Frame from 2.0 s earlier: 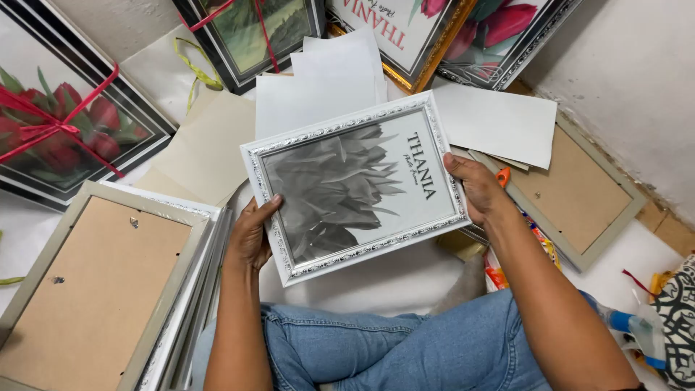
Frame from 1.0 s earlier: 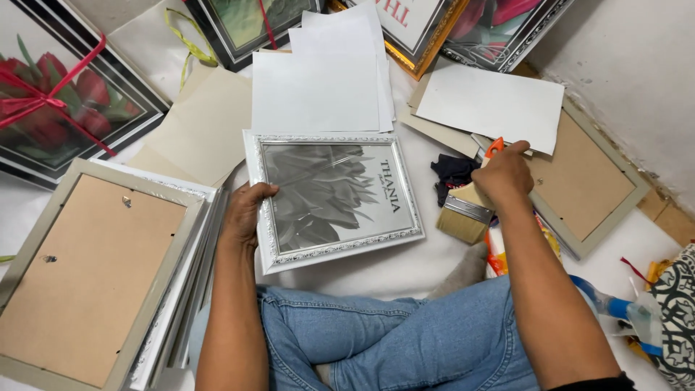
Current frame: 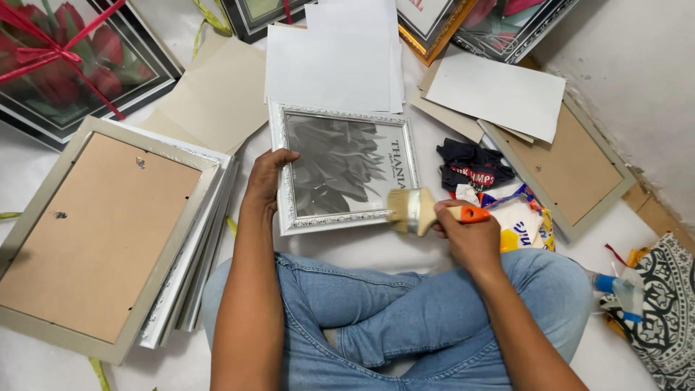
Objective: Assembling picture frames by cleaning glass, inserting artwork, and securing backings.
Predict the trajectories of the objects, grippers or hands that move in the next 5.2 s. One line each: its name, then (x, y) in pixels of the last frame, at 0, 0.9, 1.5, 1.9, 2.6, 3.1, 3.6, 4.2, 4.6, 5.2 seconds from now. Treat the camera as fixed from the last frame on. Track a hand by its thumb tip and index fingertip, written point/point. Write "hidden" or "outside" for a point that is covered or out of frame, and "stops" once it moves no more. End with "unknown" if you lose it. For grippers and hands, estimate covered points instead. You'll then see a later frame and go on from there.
paintbrush with orange-tipped handle: (432, 212) (325, 95) (424, 143) (439, 212) (433, 180) (402, 119) (304, 95) (402, 198) (446, 163) (375, 133)
left hand: (293, 157)/(287, 156) (284, 137)/(288, 148) (301, 154)/(296, 155) (302, 150)/(298, 153) (286, 129)/(289, 145) (280, 139)/(292, 154) (257, 128)/(277, 140) (273, 129)/(277, 145) (281, 134)/(284, 151) (281, 145)/(288, 158)
right hand: (440, 211)/(440, 206) (338, 78)/(345, 84) (428, 154)/(429, 141) (442, 212)/(441, 204) (446, 176)/(445, 176) (397, 130)/(404, 135) (319, 84)/(323, 100) (415, 191)/(413, 190) (445, 159)/(453, 171) (388, 110)/(385, 114)

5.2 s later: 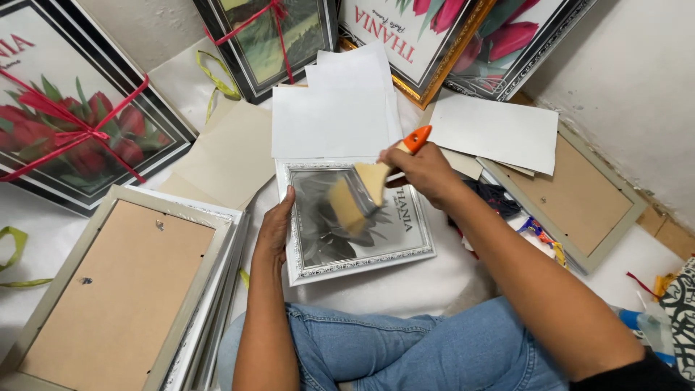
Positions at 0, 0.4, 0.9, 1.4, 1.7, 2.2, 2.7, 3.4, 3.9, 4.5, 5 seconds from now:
silver picture frame with gray tulip print: (353, 217) (350, 217) (354, 209) (333, 195) (245, 238) (159, 281) (162, 285) (158, 287) (161, 287) (127, 270) (127, 270)
paintbrush with orange-tipped handle: (374, 179) (455, 180) (445, 217) stops
left hand: (288, 191)/(295, 202) (297, 200)/(294, 201) (297, 205)/(294, 203) (224, 233)/(226, 221) (77, 343)/(84, 331) outside outside outside (175, 387)/(117, 379) (338, 223)/(327, 205) (347, 236)/(333, 220)
right hand: (385, 156)/(383, 158) (449, 185)/(459, 177) (435, 194)/(448, 177) (404, 174)/(402, 175) (277, 188)/(280, 180) (157, 214)/(159, 207) (157, 214)/(165, 205) (157, 216)/(167, 202) (209, 206)/(221, 168) (410, 234)/(411, 217) (406, 221)/(410, 205)

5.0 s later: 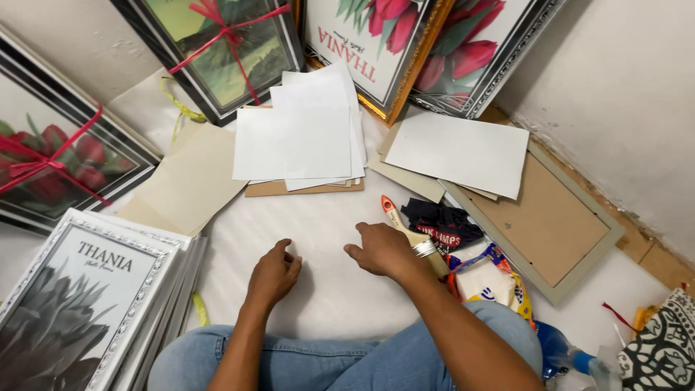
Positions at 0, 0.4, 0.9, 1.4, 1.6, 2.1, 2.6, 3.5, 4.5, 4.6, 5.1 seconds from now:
beige picture frame with brown backing: (534, 215) (534, 215) (540, 218) (544, 218) (545, 213) (542, 216) (650, 258) (310, 239) (314, 253) (313, 253) (313, 260)
left hand: (299, 261)/(288, 245) (422, 260)/(419, 254) (501, 233)/(490, 240) (514, 221)/(500, 230) (529, 214)/(507, 214) (530, 220)/(511, 212) (563, 244)/(568, 244) (304, 270)/(294, 265) (309, 280)/(310, 288) (316, 281)/(307, 293) (316, 291)/(295, 305)
right hand: (352, 248)/(362, 230) (370, 201)/(365, 205) (406, 177)/(397, 178) (402, 175)/(393, 174) (406, 172)/(396, 172) (428, 168)/(454, 150) (410, 205)/(419, 169) (373, 214)/(397, 208) (402, 236)/(414, 224) (407, 236)/(417, 224) (416, 233)/(424, 219)

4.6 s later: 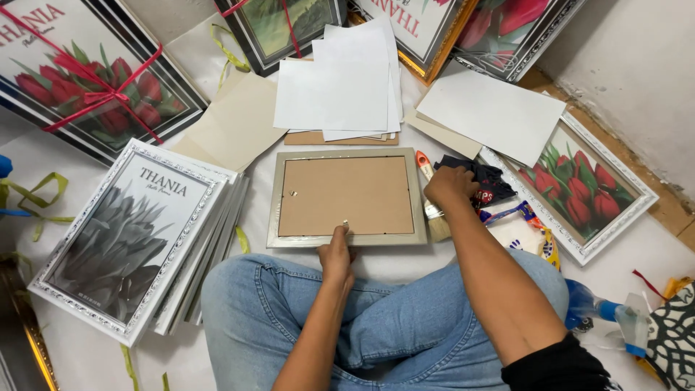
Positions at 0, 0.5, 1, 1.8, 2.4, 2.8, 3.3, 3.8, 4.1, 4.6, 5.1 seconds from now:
paintbrush with orange-tipped handle: (432, 200) (448, 189) (446, 176) (298, 239) (443, 219) (434, 210) (289, 221) (286, 139) (338, 150) (402, 157) (406, 238)
beige picture frame with brown backing: (345, 198) (347, 200) (348, 202) (348, 198) (346, 195) (345, 196) (333, 189) (335, 198) (338, 197) (345, 201) (345, 200)
left hand: (346, 223)/(336, 236) (350, 225)/(326, 242) (287, 189)/(272, 186) (287, 193)/(275, 192) (292, 189)/(277, 189) (286, 186)/(276, 191) (255, 156)/(271, 182) (259, 157)/(270, 179) (264, 159)/(273, 180) (278, 167)/(276, 184) (280, 166)/(278, 183)
right hand: (437, 191)/(447, 182) (446, 187)/(455, 176) (441, 169)/(452, 167) (289, 243)/(283, 229) (439, 228)/(434, 214) (425, 216)/(428, 206) (288, 228)/(282, 216) (280, 139)/(282, 134) (334, 144)/(340, 142) (409, 168)/(397, 156) (409, 247)/(402, 236)

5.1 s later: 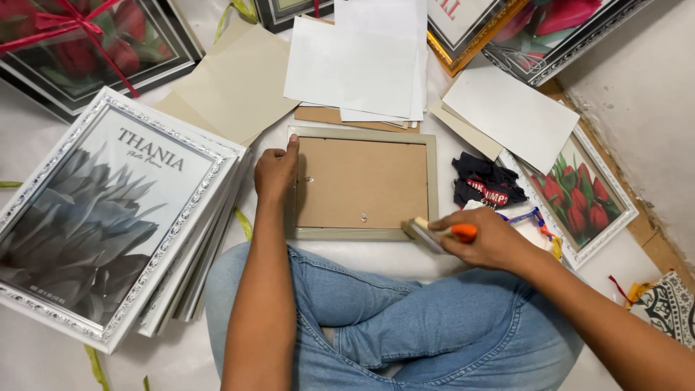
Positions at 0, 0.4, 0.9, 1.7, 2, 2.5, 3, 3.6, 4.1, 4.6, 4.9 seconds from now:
paintbrush with orange-tipped handle: (437, 232) (317, 210) (458, 205) (434, 188) (406, 161) (381, 146) (445, 147) (311, 147) (322, 131) (454, 136) (433, 183)
left hand: (296, 138)/(285, 156) (289, 138)/(278, 154) (301, 146)/(283, 154) (297, 140)/(288, 155) (297, 140)/(287, 156) (287, 137)/(288, 155) (291, 140)/(289, 157) (272, 128)/(287, 157) (274, 128)/(289, 159) (285, 133)/(288, 158) (289, 136)/(290, 158)
right hand: (445, 244)/(437, 231) (314, 216)/(318, 200) (458, 212)/(459, 197) (439, 190)/(437, 178) (408, 161)/(407, 149) (379, 148)/(381, 137) (440, 155)/(442, 155) (310, 155)/(317, 161) (325, 129)/(322, 124) (462, 131)/(470, 129) (442, 196)/(433, 186)

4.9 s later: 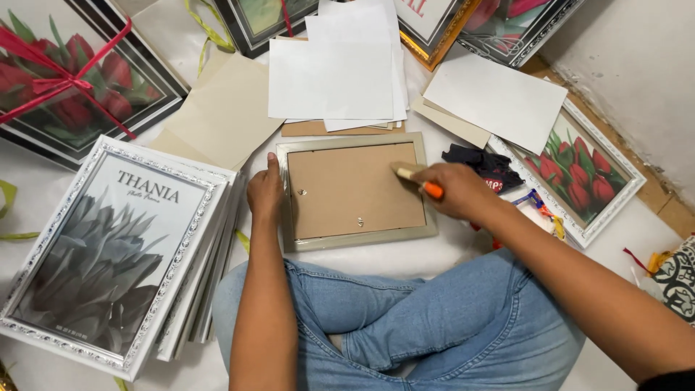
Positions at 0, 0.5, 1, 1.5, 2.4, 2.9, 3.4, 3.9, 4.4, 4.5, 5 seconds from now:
paintbrush with orange-tipped handle: (415, 180) (391, 217) (366, 199) (492, 129) stops
red utility knife: hidden hidden hidden hidden (450, 180) (463, 165) (460, 151) (433, 146) (403, 150) (383, 169) (365, 172)
left hand: (273, 156)/(279, 176) (273, 157)/(280, 177) (272, 156)/(278, 178) (273, 156)/(274, 174) (277, 156)/(274, 173) (277, 158)/(275, 174) (282, 156)/(277, 172) (291, 167)/(273, 171) (309, 162)/(291, 157) (332, 172)/(325, 158) (335, 181)/(332, 165)
right hand: (426, 192)/(416, 183) (391, 227)/(397, 222) (353, 190)/(349, 181) (479, 152)/(474, 136) (452, 188)/(463, 185) (458, 164)/(462, 155) (451, 155)/(464, 128) (433, 166)/(432, 131) (418, 154)/(410, 137) (398, 169)/(388, 159) (387, 170)/(395, 162)

